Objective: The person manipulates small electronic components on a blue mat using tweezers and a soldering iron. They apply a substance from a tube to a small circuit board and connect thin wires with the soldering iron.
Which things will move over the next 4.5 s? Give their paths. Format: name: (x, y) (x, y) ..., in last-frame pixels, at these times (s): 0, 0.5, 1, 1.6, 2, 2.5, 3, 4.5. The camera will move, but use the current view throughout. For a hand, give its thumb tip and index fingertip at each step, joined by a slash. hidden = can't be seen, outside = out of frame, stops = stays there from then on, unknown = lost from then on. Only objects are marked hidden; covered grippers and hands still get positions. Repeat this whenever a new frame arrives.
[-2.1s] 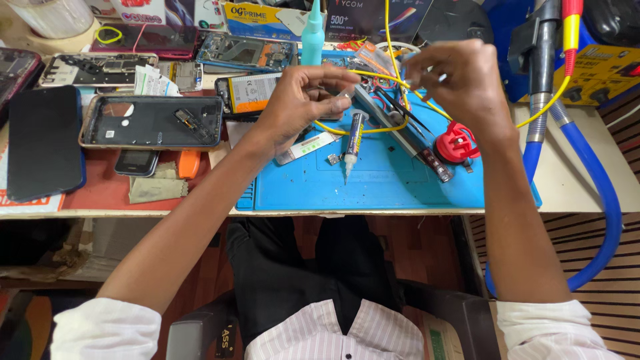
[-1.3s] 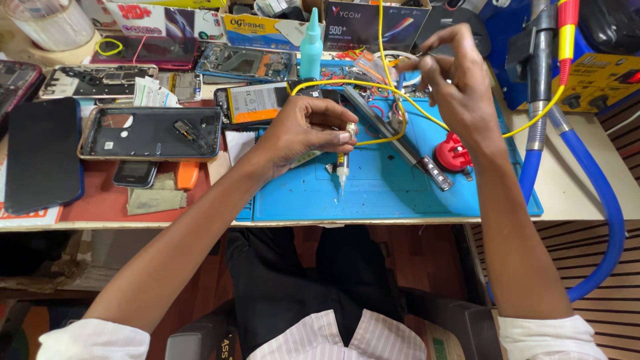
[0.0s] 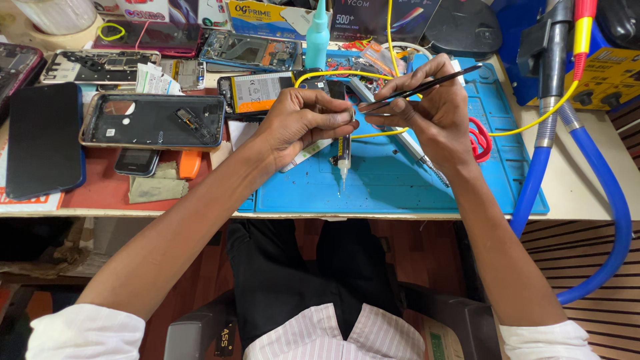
black tweezers: (422, 87) (418, 92) (417, 92) (416, 91) (418, 92) (415, 94) (408, 93) hidden
tiny metal connector: (354, 113) (354, 114) (353, 115) (354, 113) (353, 111) (352, 113) (350, 117) (346, 101)
left hand: (345, 118)/(348, 109) (344, 118)/(347, 109) (344, 120)/(347, 110) (348, 119)/(351, 106) (351, 117)/(350, 103) (352, 120)/(353, 103) (352, 126)/(354, 104) (343, 106)/(345, 87)
right hand: (392, 102)/(415, 85) (388, 107)/(412, 88) (387, 109)/(411, 88) (387, 101)/(409, 88) (386, 99)/(411, 90) (382, 102)/(404, 90) (381, 103)/(404, 90) (362, 115)/(356, 100)

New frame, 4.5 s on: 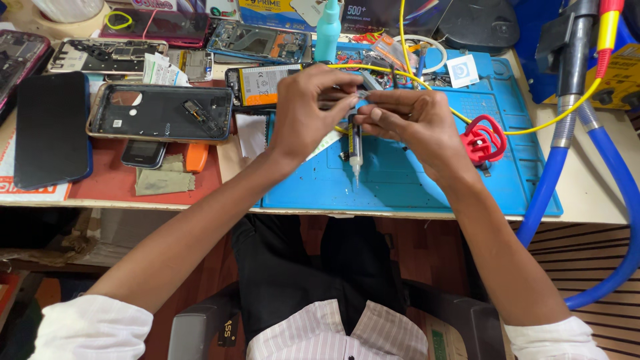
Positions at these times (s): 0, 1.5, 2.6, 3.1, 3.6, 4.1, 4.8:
flux paste syringe tube: (355, 143) (355, 143) (356, 142) (417, 68) (423, 68) (432, 68) (425, 77)
tiny metal connector: (360, 93) (358, 102) (336, 70) (353, 87) (358, 98) stops
left hand: (357, 99)/(360, 79) (356, 107)/(360, 97) (333, 71)/(336, 66) (350, 89)/(354, 78) (354, 102)/(360, 89) stops
right hand: (375, 108)/(369, 92) (407, 95)/(402, 75) (342, 142)/(355, 108) (424, 58)/(426, 51) (424, 66)/(432, 59) (433, 65)/(439, 62) (409, 81)/(437, 68)

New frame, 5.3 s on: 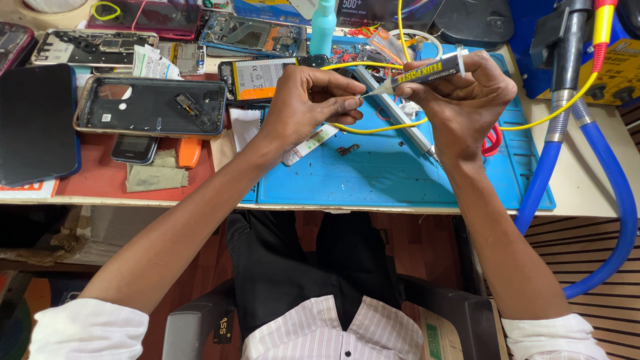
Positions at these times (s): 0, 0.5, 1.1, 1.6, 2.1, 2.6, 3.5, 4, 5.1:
flux paste syringe tube: (422, 74) (422, 74) (426, 72) (442, 58) (426, 72) (402, 121) stops
red and yellow soldering iron: (605, 9) (605, 9) (605, 9) (605, 9) (605, 9) (605, 9) (634, 41) (458, 83) (451, 68)
tiny metal connector: (360, 98) (360, 97) (360, 98) (358, 95) (369, 97) (373, 101) (382, 108) hidden hidden
left hand: (357, 103)/(362, 90) (357, 104)/(362, 91) (358, 104)/(363, 92) (356, 100)/(358, 88) (367, 103)/(369, 90) (370, 105)/(374, 94) (378, 112)/(385, 101) (421, 170)/(459, 160) (403, 120)/(433, 110)
right hand: (402, 78)/(430, 66) (401, 79)/(428, 66) (405, 75)/(438, 64) (459, 35)/(462, 43) (435, 51)/(450, 58) (454, 72)/(461, 60) (623, 67)/(624, 63) (498, 91)/(496, 77) (473, 79)/(471, 62)

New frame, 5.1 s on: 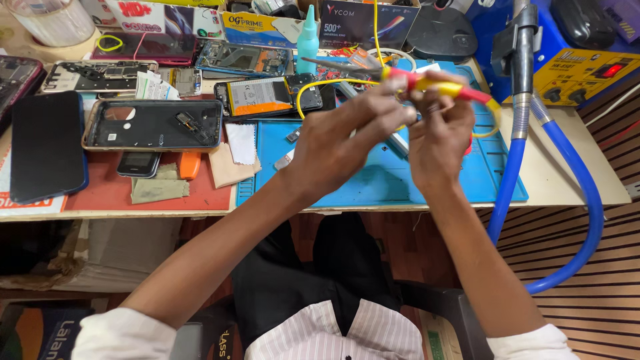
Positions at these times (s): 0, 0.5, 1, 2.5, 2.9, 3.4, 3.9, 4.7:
red and yellow soldering iron: (415, 81) (445, 38) (453, 66) (441, 80) (438, 82) stops
tiny metal connector: hidden (337, 108) (319, 114) stops
left hand: (375, 127)/(399, 117) (335, 110)/(337, 103) (319, 118)/(318, 109) (316, 114)/(318, 105) (318, 116)/(319, 108) stops
right hand: (434, 89)/(432, 76) (452, 31)/(453, 28) (466, 57)/(466, 56) (445, 74)/(456, 62) (441, 78)/(455, 68) (437, 83)/(447, 74) stops

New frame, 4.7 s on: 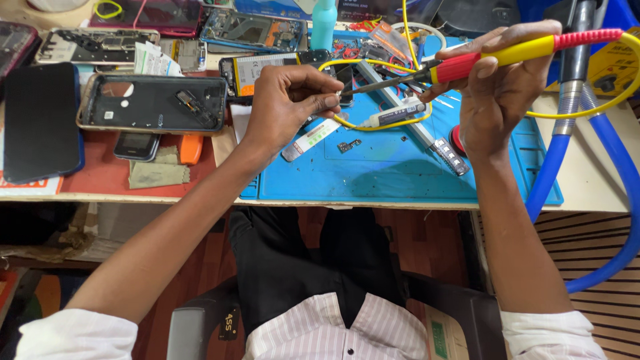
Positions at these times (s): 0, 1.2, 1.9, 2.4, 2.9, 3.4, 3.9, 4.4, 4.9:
red and yellow soldering iron: (480, 61) (478, 62) (477, 65) (477, 64) (477, 64) (477, 64) (479, 64) (479, 65) (524, 52)
right hand: (483, 61)/(501, 46) (481, 66)/(498, 48) (479, 70)/(497, 49) (479, 70)/(499, 47) (480, 68)/(501, 47) (479, 69)/(498, 47) (481, 68)/(501, 46) (480, 67)/(500, 49) (537, 54)/(556, 34)

